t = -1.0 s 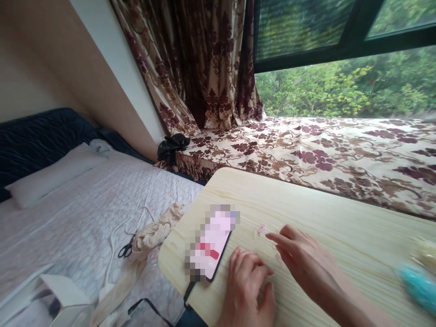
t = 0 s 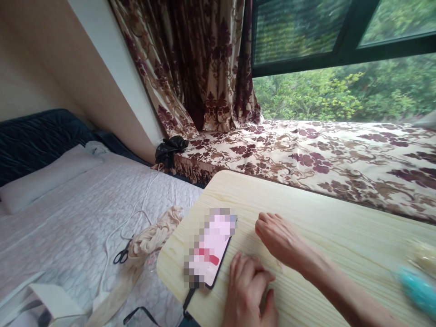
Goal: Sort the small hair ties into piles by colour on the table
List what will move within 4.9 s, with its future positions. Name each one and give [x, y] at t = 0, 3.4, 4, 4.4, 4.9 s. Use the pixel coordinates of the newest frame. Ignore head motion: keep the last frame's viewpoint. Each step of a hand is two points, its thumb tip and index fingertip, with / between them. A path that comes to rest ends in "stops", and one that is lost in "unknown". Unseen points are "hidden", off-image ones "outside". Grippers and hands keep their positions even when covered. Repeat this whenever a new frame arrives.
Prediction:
small lilac hair tie: hidden [296, 278] [296, 279] [322, 295] hidden
right hand: [260, 228]/[261, 237] [322, 298]/[296, 278] [300, 278]/[308, 298] [321, 293]/[334, 317] unknown

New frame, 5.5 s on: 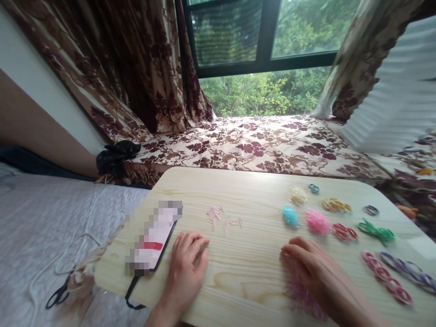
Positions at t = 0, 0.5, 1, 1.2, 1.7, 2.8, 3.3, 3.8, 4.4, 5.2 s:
right hand: [292, 253]/[286, 264] [334, 288]/[322, 284] unknown

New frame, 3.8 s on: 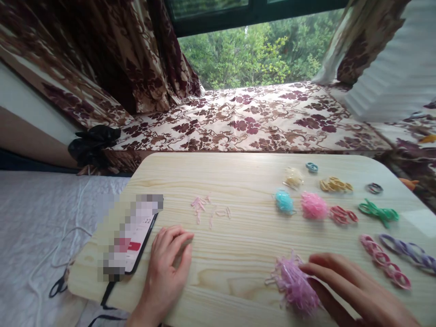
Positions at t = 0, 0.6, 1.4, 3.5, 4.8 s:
right hand: [307, 278]/[288, 265] [288, 264]/[288, 279] [274, 242]/[275, 251] [325, 278]/[298, 269] [329, 274]/[301, 259]

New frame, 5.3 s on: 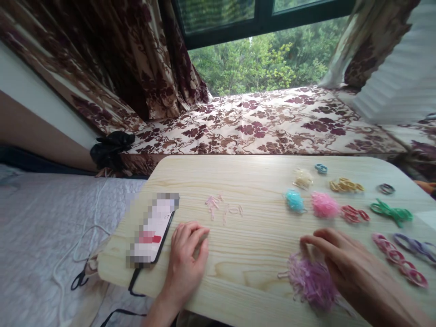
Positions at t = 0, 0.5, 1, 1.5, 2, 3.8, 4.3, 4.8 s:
small pale purple hair tie: [240, 211] [240, 211] [240, 211] [240, 211] [247, 219] hidden hidden hidden
right hand: [326, 252]/[303, 249] [278, 230]/[264, 224] [253, 213]/[239, 212] [261, 221]/[249, 219] [248, 214]/[254, 227] unknown

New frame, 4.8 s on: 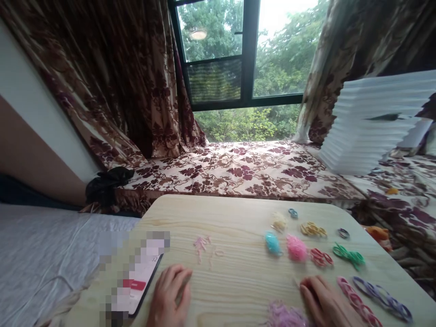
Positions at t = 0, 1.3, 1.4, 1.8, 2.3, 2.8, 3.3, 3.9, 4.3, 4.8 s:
small pale pink hair tie: [219, 253] [219, 253] [219, 253] [219, 253] [219, 253] [219, 252] [219, 250] [225, 252] [245, 269] hidden

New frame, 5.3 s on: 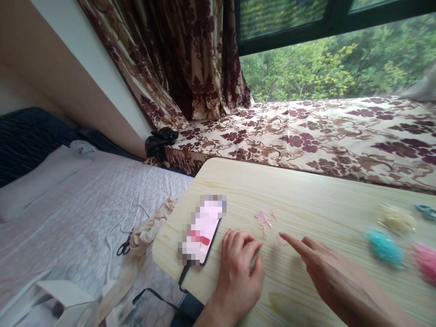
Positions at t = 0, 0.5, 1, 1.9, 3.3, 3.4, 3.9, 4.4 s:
left hand: [255, 255]/[265, 247] [254, 256]/[264, 248] [254, 256]/[263, 248] [256, 254]/[264, 243] [265, 263]/[275, 245] [260, 260]/[270, 246] [258, 260]/[269, 250] [260, 261]/[270, 252]
right hand: [309, 255]/[278, 235] [299, 235]/[272, 225] [290, 225]/[270, 224] [299, 216]/[282, 213] [316, 297]/[294, 273] [316, 298]/[295, 278] [328, 299]/[306, 277] [320, 286]/[311, 287]

